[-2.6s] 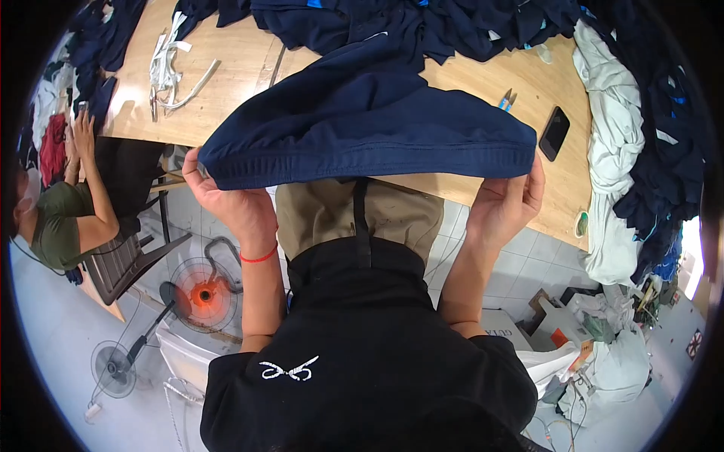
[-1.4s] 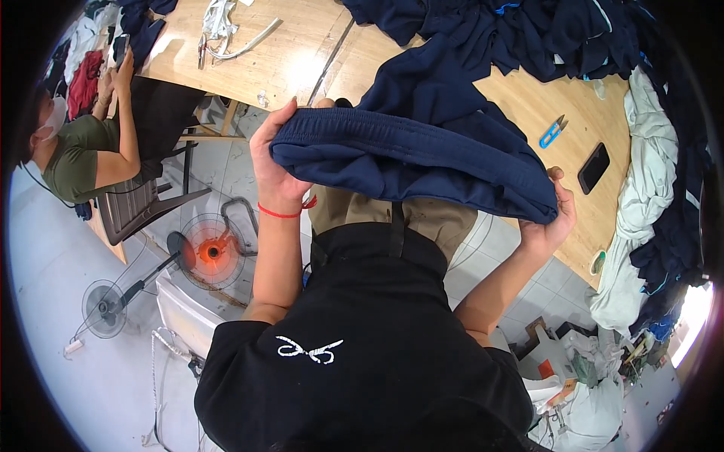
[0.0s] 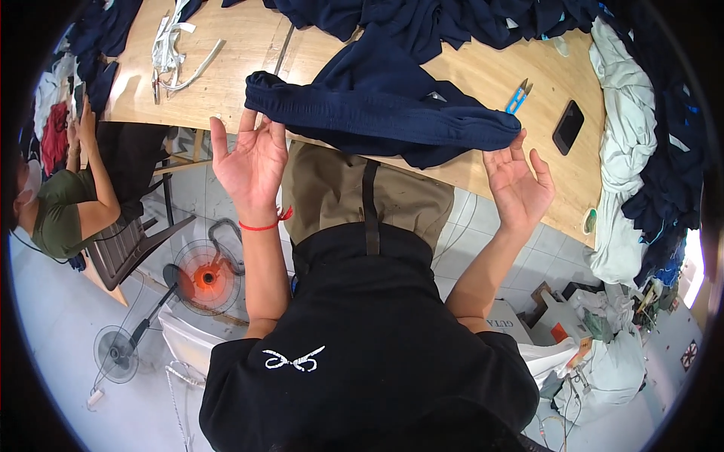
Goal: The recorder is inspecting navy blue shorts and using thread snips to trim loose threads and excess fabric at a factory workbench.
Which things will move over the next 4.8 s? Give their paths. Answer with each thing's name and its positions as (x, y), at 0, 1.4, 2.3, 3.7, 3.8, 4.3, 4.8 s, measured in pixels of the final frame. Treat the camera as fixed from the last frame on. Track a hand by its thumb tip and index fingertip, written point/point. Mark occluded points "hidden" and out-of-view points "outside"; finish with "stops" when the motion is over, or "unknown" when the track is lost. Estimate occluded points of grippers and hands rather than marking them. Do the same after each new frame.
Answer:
navy blue shorts: (379, 102) (379, 110) (390, 128) (348, 139) (356, 134) (359, 118) (362, 104)
white fabric strip: (199, 68) (199, 68) (199, 68) (199, 68) (199, 68) (198, 106) (255, 175)
left hand: (212, 122)/(256, 90) (332, 153)/(327, 159) (342, 175)/(335, 205) (315, 127)/(304, 113) (320, 129)/(311, 121) (321, 132)/(307, 125) (337, 130)/(315, 117)
right hand: (536, 154)/(525, 131) (487, 153)/(483, 126) (509, 166)/(535, 167) (223, 67)/(212, 64) (230, 64)/(220, 60) (228, 107)/(223, 109) (252, 166)/(249, 166)

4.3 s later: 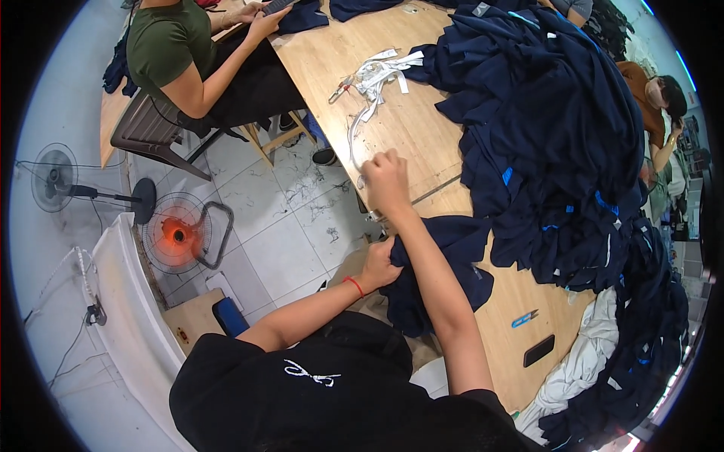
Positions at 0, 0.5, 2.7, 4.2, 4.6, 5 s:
white fabric strip: (353, 145) (331, 231) (330, 274) (496, 164) (350, 220) (595, 224)
left hand: (410, 255)/(406, 242) (414, 260)/(409, 239) (397, 245)/(390, 240) (415, 251)/(407, 240) (409, 257)/(409, 239) (404, 250)/(406, 232)
right hand: (371, 173)/(367, 170) (335, 223)/(332, 220) (354, 252)/(353, 251) (528, 215)/(529, 213) (387, 237)/(388, 236) (564, 268)/(564, 264)

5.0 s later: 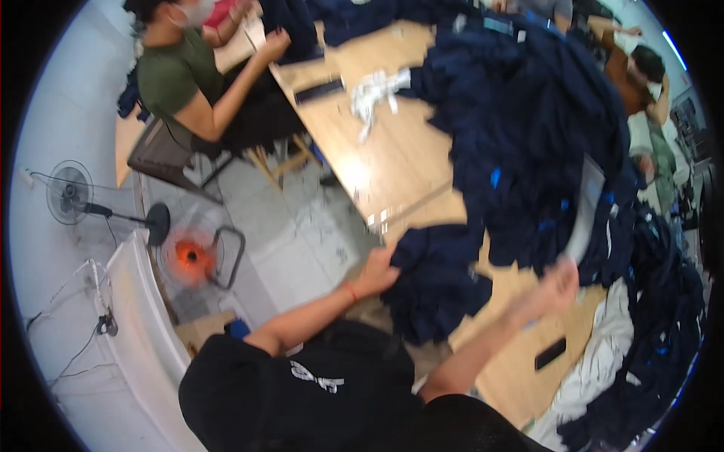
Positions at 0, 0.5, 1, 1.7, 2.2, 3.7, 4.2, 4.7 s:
navy blue shorts: (437, 280) (452, 291) (443, 297) (439, 305) (439, 307) (442, 302) (450, 296) (459, 290)
white fabric strip: (585, 215) (518, 253) (451, 254) (451, 298) (453, 293) (448, 278) (428, 296) (435, 309)
left hand: (404, 261)/(406, 244) (466, 250)/(466, 259) (467, 250)/(471, 273) (463, 291)/(465, 287) (449, 301)/(450, 294) (449, 279)/(454, 285) (428, 255)/(422, 269) (445, 276)/(418, 284)
right hand: (560, 263)/(560, 260) (533, 276)/(531, 276) (467, 300)/(467, 297) (462, 300)/(464, 298) (462, 289)/(462, 290) (452, 289)/(461, 290) (432, 314)/(438, 320) (442, 330)/(451, 329)

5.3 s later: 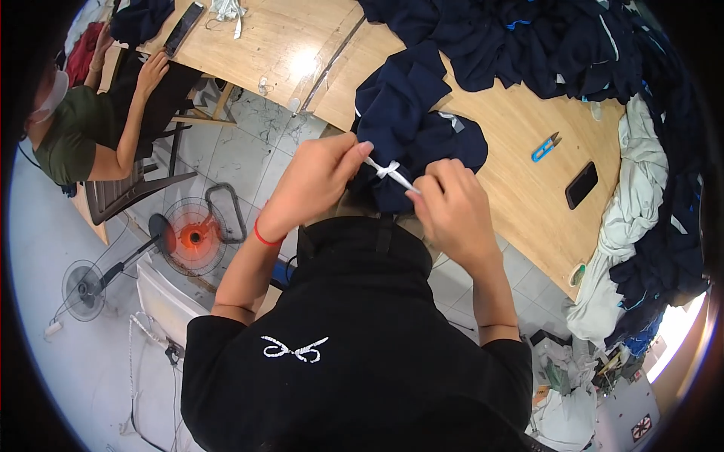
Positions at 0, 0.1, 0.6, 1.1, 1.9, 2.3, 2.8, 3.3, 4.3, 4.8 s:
navy blue shorts: (413, 127) (416, 128) (410, 123) (411, 117) (407, 125) (385, 146) (100, 396) hidden hidden hidden
white fabric strip: (389, 171) (391, 179) (368, 176) (381, 157) (398, 144) (381, 164) (106, 251) hidden hidden hidden
left hand: (367, 151)/(358, 155) (383, 157)/(378, 172) (378, 184)/(376, 178) (368, 164)/(369, 157) (337, 141)/(337, 122) (370, 182)/(351, 112) (110, 393)/(126, 417) (35, 245)/(30, 273) (446, 66)/(446, 40) unknown
right hand: (415, 196)/(422, 189) (404, 207)/(408, 199) (385, 166)/(386, 162) (386, 151)/(385, 134) (399, 162)/(419, 141) (387, 184)/(386, 135) (365, 84)/(357, 40) (430, 108)/(427, 87) (498, 176)/(525, 162) (508, 164)/(529, 161)

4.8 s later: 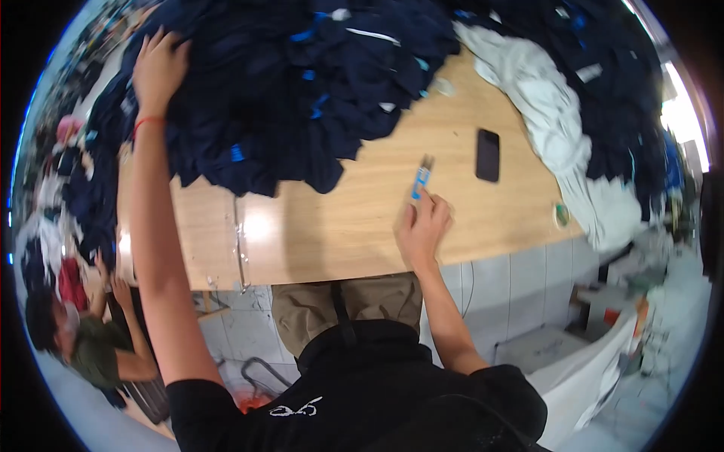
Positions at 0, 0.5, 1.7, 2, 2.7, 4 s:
navy shorts with blue stripes: (192, 68) (250, 53) (289, 203) stops
blue thread snips: (422, 180) (429, 182) (376, 197) stops
left hand: (185, 41)/(173, 31) (106, 54)/(115, 39) (367, 304)/(382, 343) (368, 303)/(374, 350) (317, 305)/(357, 312) (222, 249)/(310, 228)
right hand: (411, 210)/(424, 193) (419, 209)/(425, 201) (364, 258)/(333, 304) (379, 261)/(337, 310) (376, 265)/(349, 281) (353, 403)/(310, 389)

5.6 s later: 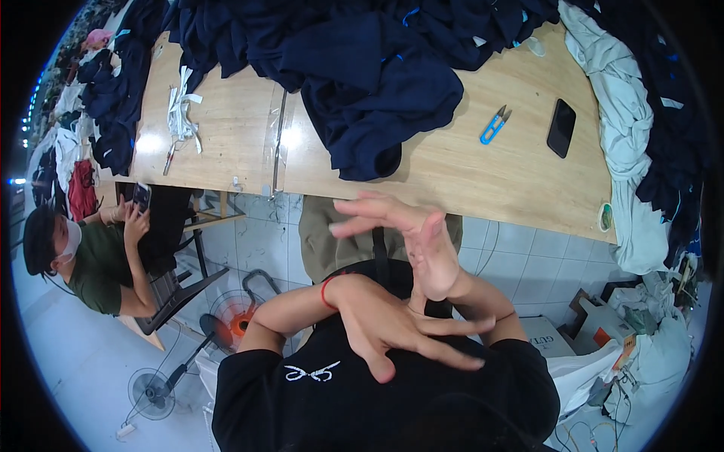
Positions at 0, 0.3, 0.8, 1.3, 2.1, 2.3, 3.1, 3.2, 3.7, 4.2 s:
navy shorts with blue stripes: (379, 99) (379, 99) (379, 99) (362, 103) (377, 146) (380, 145) (386, 154) (390, 153) (361, 172) (354, 185)
left hand: (352, 399)/(458, 349) (363, 359)/(463, 314) (440, 297)/(440, 240) (315, 181)/(293, 165) (304, 167)/(296, 154) (307, 136)/(296, 124) (370, 125)/(356, 118) (361, 127)/(360, 128) (235, 170)/(246, 172) (231, 181)/(233, 197)
right hand: (464, 212)/(352, 205) (493, 238)/(372, 207) (435, 178)/(418, 146) (454, 148)/(468, 117) (499, 156)/(499, 150) (465, 142)/(471, 143) (478, 148)/(460, 144) (502, 156)/(483, 150) (531, 157)/(521, 160) (547, 172)/(536, 180)

